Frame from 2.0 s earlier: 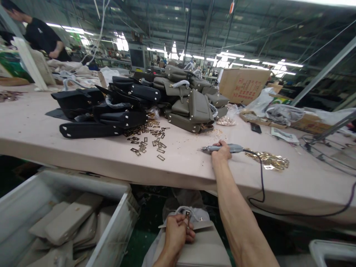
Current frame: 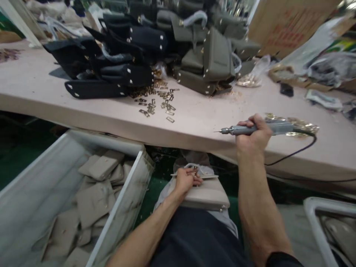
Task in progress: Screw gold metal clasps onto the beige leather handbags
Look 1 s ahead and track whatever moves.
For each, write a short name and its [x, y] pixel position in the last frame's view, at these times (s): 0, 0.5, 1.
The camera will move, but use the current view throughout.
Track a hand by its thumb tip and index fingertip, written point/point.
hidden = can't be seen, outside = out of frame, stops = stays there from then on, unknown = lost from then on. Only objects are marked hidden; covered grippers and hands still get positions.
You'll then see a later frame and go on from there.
grey corded electric screwdriver: [257, 130] [229, 171] [222, 172]
right hand: [252, 120]/[257, 124] [219, 161]/[223, 163] [208, 163]/[210, 165]

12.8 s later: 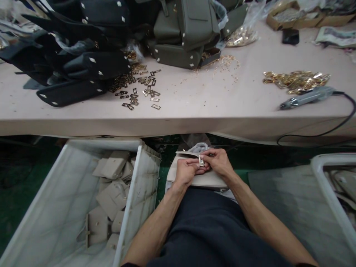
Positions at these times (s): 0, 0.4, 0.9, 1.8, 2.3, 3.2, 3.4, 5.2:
gold metal clasp: [201, 160] [201, 163] [198, 158] [199, 153] [200, 151] [198, 153] [198, 153] [192, 153]
left hand: [204, 164]/[203, 161] [203, 163]/[201, 163] [204, 162]/[200, 161] [200, 159]/[198, 159] [202, 157]/[201, 147] [203, 153]/[204, 154] [202, 152]/[202, 153] [202, 152]/[198, 156]
right hand: [200, 156]/[200, 156] [199, 158]/[199, 158] [201, 159]/[196, 156] [203, 162]/[194, 159] [203, 150]/[200, 152] [200, 146]/[200, 148] [201, 150]/[200, 148] [195, 149]/[197, 151]

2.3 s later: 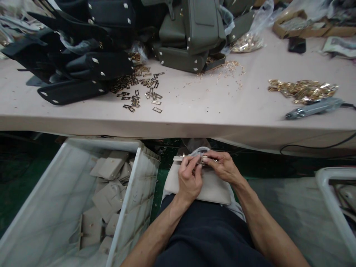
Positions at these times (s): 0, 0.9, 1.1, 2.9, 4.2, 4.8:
beige leather handbag: [200, 184] [198, 184] [198, 185] [190, 181] [177, 172] [194, 179]
gold metal clasp: [200, 159] [199, 161] [199, 161] [192, 160] [180, 158] [197, 159]
left hand: [202, 166]/[201, 155] [203, 161]/[204, 162] [203, 161]/[203, 161] [202, 160]/[198, 164] [179, 156]/[179, 156] [196, 161]/[197, 159]
right hand: [204, 159]/[200, 160] [201, 155]/[200, 156] [201, 158]/[201, 156] [196, 157]/[197, 159] [142, 115]/[138, 115] [194, 152]/[194, 148]

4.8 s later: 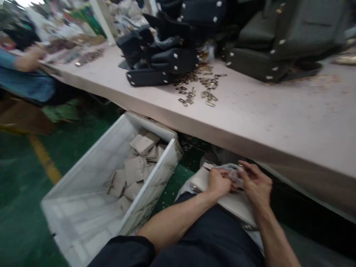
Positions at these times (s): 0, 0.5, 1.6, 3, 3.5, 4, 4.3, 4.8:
beige leather handbag: [224, 194] [233, 199] [225, 196] [227, 197] [225, 196] [225, 196] [228, 195] [227, 198]
left hand: [232, 177]/[234, 176] [241, 179]/[244, 178] [232, 177]/[238, 174] [232, 179]/[238, 174] [231, 180]/[237, 174] [238, 177]/[237, 175] [242, 176]/[236, 173] [241, 178]/[236, 176]
right hand: [236, 168]/[237, 163] [252, 176]/[250, 174] [238, 171]/[235, 170] [237, 175]/[234, 170] [237, 176]/[232, 170] [238, 174]/[235, 172] [239, 173]/[236, 171] outside

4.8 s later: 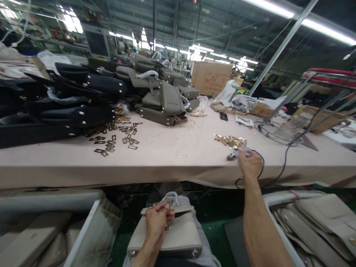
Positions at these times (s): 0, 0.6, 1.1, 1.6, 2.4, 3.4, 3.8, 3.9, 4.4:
grey corded electric screwdriver: [239, 154] [243, 151] [230, 142] [217, 140] [217, 140] [217, 140] [221, 143] [222, 144] [209, 183]
beige leather handbag: [168, 234] [167, 235] [168, 233] [168, 225] [164, 223] [164, 223] [166, 225] [167, 230] [170, 237]
right hand: [241, 150]/[246, 152] [242, 150]/[245, 150] [232, 135]/[229, 135] [216, 131]/[218, 133] [214, 132]/[216, 134] [213, 132]/[215, 134] unknown

